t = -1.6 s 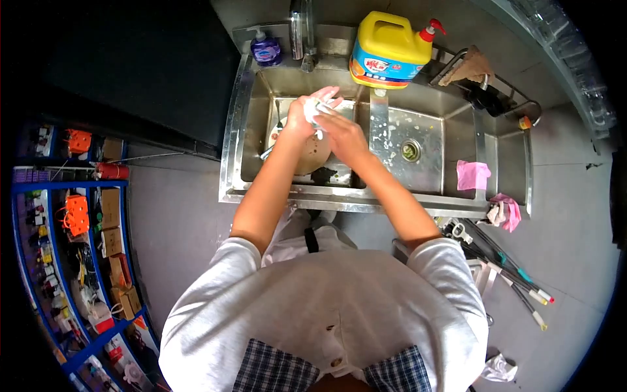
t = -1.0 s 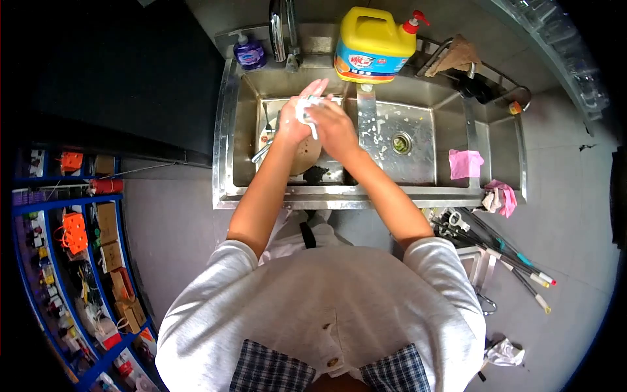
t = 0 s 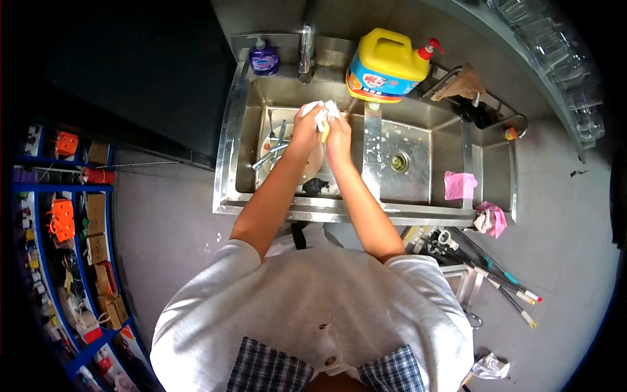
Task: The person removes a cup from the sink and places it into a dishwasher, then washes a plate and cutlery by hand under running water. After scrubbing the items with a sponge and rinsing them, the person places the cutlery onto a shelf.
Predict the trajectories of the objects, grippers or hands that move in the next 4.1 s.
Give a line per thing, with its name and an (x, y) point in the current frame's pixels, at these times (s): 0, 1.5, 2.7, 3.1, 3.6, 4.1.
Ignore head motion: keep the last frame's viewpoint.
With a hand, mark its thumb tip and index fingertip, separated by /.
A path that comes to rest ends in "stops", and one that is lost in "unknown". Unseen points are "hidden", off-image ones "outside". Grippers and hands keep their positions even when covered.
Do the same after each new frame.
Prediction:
yellow and green sponge: (327, 120) (320, 110) (331, 119) (339, 109) (326, 126) (319, 135)
left hand: (320, 105)/(321, 101) (302, 103)/(314, 100) (309, 102)/(317, 107) (308, 102)/(314, 111) (312, 98)/(314, 107) (299, 98)/(303, 102)
right hand: (332, 117)/(327, 104) (312, 117)/(309, 116) (335, 112)/(328, 108) (342, 118)/(341, 111) (326, 125)/(327, 121) (321, 125)/(319, 123)

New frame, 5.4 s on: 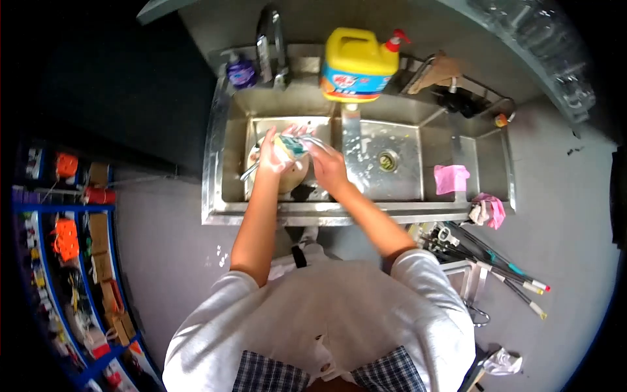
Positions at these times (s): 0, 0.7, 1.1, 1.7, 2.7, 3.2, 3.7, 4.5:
small white cup with handle: (297, 140) (297, 70) (282, 88) (277, 122) (272, 119) (273, 125) (280, 124) (260, 129)
yellow and green sponge: (289, 148) (346, 155) stops
left hand: (275, 127)/(296, 127) (274, 99)/(283, 106) (273, 119)/(271, 113) (271, 108)/(279, 106) (275, 119)/(278, 116) (269, 127)/(277, 118) (272, 118)/(281, 117) (270, 132)/(260, 117)
right hand: (318, 154)/(310, 143) (295, 81)/(297, 74) (281, 94)/(282, 88) (271, 98)/(268, 100) (278, 127)/(275, 134) (283, 129)/(282, 136) (285, 128)/(287, 128) (283, 78)/(285, 75)

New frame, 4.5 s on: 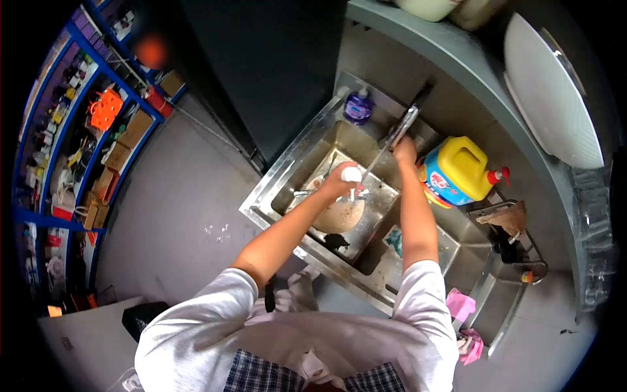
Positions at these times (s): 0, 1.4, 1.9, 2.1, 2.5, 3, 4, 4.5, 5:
small white cup with handle: (351, 175) (328, 216) (324, 217) (328, 201) (203, 163) (212, 119) (260, 110) hidden hidden
dark glass dishwasher door: (214, 118) (190, 145) (184, 154) (166, 170) (151, 170) (148, 171) (148, 163) (159, 163) (150, 166)
left hand: (357, 184)/(357, 165) (249, 181)/(244, 160) (220, 210)/(217, 190) (163, 239)/(158, 224) (131, 221)/(128, 219) (119, 215)/(114, 208) (118, 208)/(118, 207) (115, 213)/(119, 215) (117, 210)/(120, 213)
right hand: (392, 141)/(394, 139) (330, 221)/(336, 228) (326, 229)/(330, 236) (323, 209)/(324, 215) (207, 172)/(202, 180) (213, 122)/(211, 127) (260, 114)/(267, 113) (269, 115)/(275, 115) (268, 116)/(273, 115)

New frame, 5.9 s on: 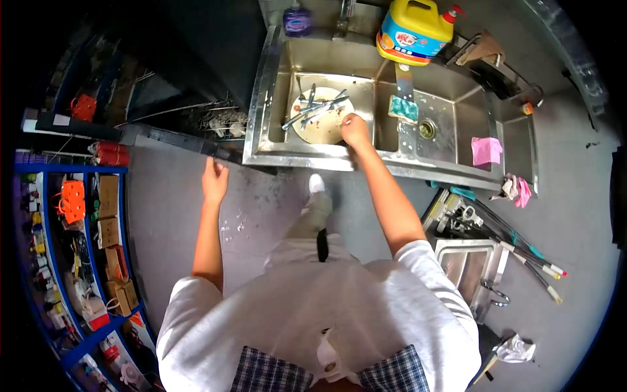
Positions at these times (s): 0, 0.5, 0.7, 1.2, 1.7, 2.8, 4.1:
steel table knife: (309, 105) (309, 105) (309, 105) (309, 105) (337, 84) (329, 76) (347, 102)
dark glass dishwasher door: (186, 143) (183, 81) stops
left hand: (224, 169)/(218, 163) (236, 121)/(231, 108) (250, 128)/(240, 112) (300, 111)/(299, 102) (331, 76)/(329, 78) (339, 52)/(343, 54) (343, 65)/(347, 68)
right hand: (344, 124)/(344, 122) (323, 105)/(320, 98) (322, 107)/(320, 103) (335, 103)/(331, 102) (352, 63)/(355, 54) (349, 24)/(351, 24) (356, 92)/(351, 93)

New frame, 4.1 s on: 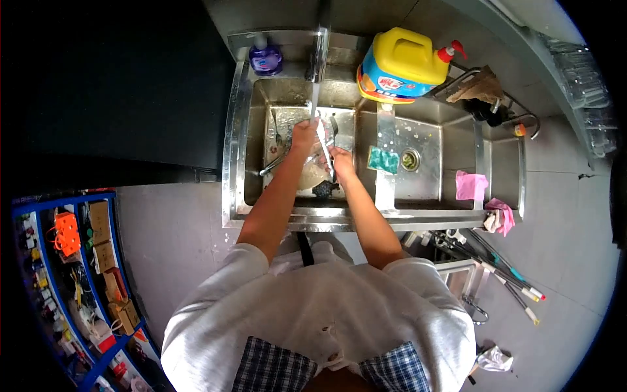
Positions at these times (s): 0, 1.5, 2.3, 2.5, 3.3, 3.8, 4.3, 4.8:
yellow and green sponge: (383, 160) (383, 160) (381, 158) (369, 140) (305, 126) (349, 114) (336, 127) (319, 142)
steel table knife: (324, 145) (286, 108) (308, 163) (314, 159) (288, 142) (335, 148) (327, 151) (310, 131)
left hand: (317, 120)/(321, 122) (273, 100)/(279, 96) (316, 161)/(321, 163) (318, 167)/(319, 164) (285, 160)/(283, 155) (328, 163)/(328, 166) (324, 159)/(324, 161) (307, 140)/(310, 147)
right hand: (332, 149)/(326, 152) (319, 128)/(315, 132) (382, 167)/(391, 157) (374, 146)/(375, 140) (308, 135)/(295, 141) (354, 116)/(352, 117) (338, 127)/(336, 129) (317, 152)/(315, 150)

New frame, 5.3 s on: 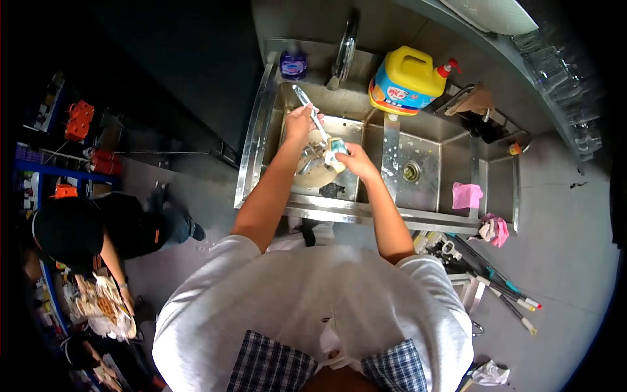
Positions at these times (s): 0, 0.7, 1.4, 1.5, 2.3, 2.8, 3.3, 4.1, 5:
yellow and green sponge: (336, 153) (394, 148) hidden hidden hidden hidden hidden (351, 161) (351, 161)
steel table knife: (315, 118) (325, 132) (328, 130) (327, 133) (332, 132) (335, 120) (317, 101) (328, 106) (323, 121)
left hand: (313, 106)/(318, 110) (323, 118)/(334, 121) (329, 119)/(334, 121) (328, 120)/(331, 121) (316, 100)/(330, 103) (325, 93)/(338, 97) (316, 96)/(316, 99) (327, 99)/(328, 102) (335, 118)/(331, 119)
right hand: (333, 154)/(330, 151) (390, 154)/(402, 150) (332, 87)/(331, 80) (339, 100)/(340, 96) (335, 136)/(332, 139) (337, 125)/(336, 131) (322, 110)/(323, 117) (336, 117)/(333, 126) (337, 80)/(337, 80)

